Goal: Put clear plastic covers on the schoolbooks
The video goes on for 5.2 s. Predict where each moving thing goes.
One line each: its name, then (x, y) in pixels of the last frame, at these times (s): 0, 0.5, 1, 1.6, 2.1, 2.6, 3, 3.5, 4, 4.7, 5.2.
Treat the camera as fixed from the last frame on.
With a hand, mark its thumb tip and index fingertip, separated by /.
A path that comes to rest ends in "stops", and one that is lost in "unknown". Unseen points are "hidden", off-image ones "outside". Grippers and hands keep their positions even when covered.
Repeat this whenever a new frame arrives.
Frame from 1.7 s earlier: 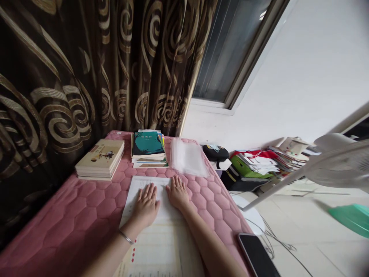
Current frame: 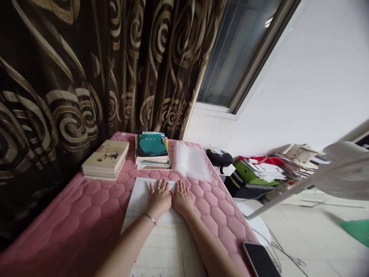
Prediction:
left hand: (169, 191)/(169, 182) (142, 188)/(142, 179) (143, 187)/(143, 178) (134, 214)/(134, 204) (133, 215)/(135, 204) (133, 215)/(134, 203) (133, 215)/(133, 204) (162, 212)/(164, 199) (182, 210)/(182, 198) (184, 211)/(186, 200) (183, 212)/(184, 203)
right hand: (171, 191)/(178, 182) (170, 191)/(176, 182) (171, 191)/(178, 182) (134, 195)/(145, 187) (135, 181)/(142, 177) (136, 182)/(146, 173) (130, 192)/(136, 179) (175, 203)/(170, 194) (185, 186)/(190, 186) (184, 185)/(190, 184) (186, 197)/(192, 193)

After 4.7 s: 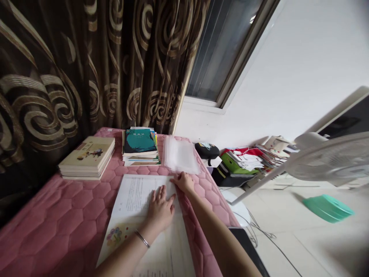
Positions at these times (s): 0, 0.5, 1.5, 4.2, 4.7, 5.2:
blue math textbook in a clear plastic cover: (146, 219) (146, 219) (146, 219) (158, 206) (158, 205) (138, 208)
left hand: (172, 206)/(175, 194) (172, 206)/(173, 197) (133, 186)/(136, 176) (151, 210)/(157, 201) (179, 196)/(173, 183) (138, 181)/(152, 185)
right hand: (173, 179)/(179, 179) (175, 191)/(181, 187) (137, 186)/(143, 176) (196, 196)/(193, 202) unknown

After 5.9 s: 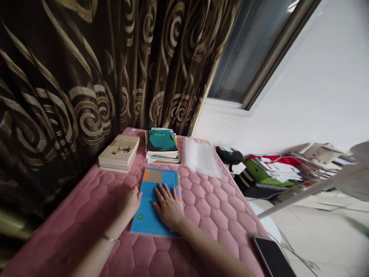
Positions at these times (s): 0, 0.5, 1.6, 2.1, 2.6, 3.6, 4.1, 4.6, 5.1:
blue math textbook in a clear plastic cover: (158, 200) (160, 200) (160, 200) (166, 198) stops
left hand: (139, 192)/(138, 195) (138, 193)/(136, 191) (145, 188)/(141, 190) (150, 187)/(147, 191) unknown
right hand: (152, 203)/(154, 189) (146, 174)/(149, 166) (180, 184)/(180, 183) (185, 182)/(184, 177) (174, 180)/(176, 172) (175, 181)/(177, 173) (161, 204)/(162, 190) (171, 209)/(172, 194) (171, 209)/(172, 194)

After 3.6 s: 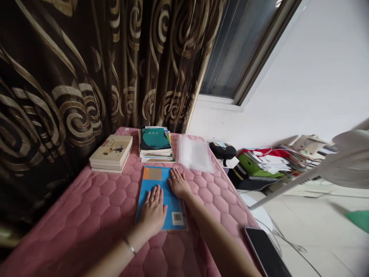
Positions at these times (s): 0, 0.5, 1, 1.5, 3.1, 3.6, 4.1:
left hand: (162, 203)/(161, 188) (151, 209)/(154, 195) (150, 207)/(151, 192) (154, 174)/(153, 166) (148, 190)/(145, 191) unknown
right hand: (168, 179)/(170, 170) (154, 203)/(155, 189) (164, 207)/(165, 192) (164, 207)/(165, 192) (164, 180)/(160, 179) unknown

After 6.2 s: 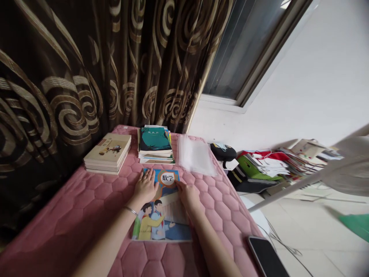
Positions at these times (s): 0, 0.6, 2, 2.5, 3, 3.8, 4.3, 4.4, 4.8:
left hand: (157, 182)/(154, 171) (156, 182)/(154, 171) (154, 212)/(156, 195) (152, 213)/(156, 196) (159, 211)/(159, 195) (151, 219)/(156, 201) (151, 220)/(156, 201) (151, 220)/(156, 201) (155, 212)/(155, 198)
right hand: (180, 184)/(177, 182) (165, 178)/(165, 170) (166, 178)/(166, 170) (154, 215)/(157, 198) (167, 216)/(166, 199) (157, 225)/(154, 205) (155, 210)/(152, 194) (161, 190)/(159, 178) (167, 181)/(165, 171)

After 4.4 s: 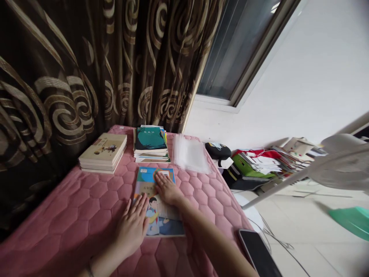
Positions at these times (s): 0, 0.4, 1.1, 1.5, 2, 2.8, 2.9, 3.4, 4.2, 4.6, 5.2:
blue math textbook in a clear plastic cover: (157, 199) (157, 200) (156, 199) (155, 199) (156, 197) (156, 191) stops
left hand: (146, 217)/(151, 199) (150, 210)/(151, 196) (143, 176)/(142, 169) (135, 181)/(139, 173) (137, 180)/(139, 172) (137, 176)/(139, 168) (137, 177)/(139, 169) (149, 196)/(156, 190) (131, 214)/(138, 216) (127, 215)/(137, 207) (147, 227)/(152, 218)
right hand: (156, 188)/(154, 177) (162, 179)/(160, 169) (162, 179)/(161, 170) (172, 184)/(175, 181) (174, 179)/(176, 172) (171, 175)/(170, 171) (171, 176)/(170, 172) (171, 189)/(167, 181) (171, 210)/(167, 201) (178, 214)/(173, 204) (155, 227)/(153, 216)

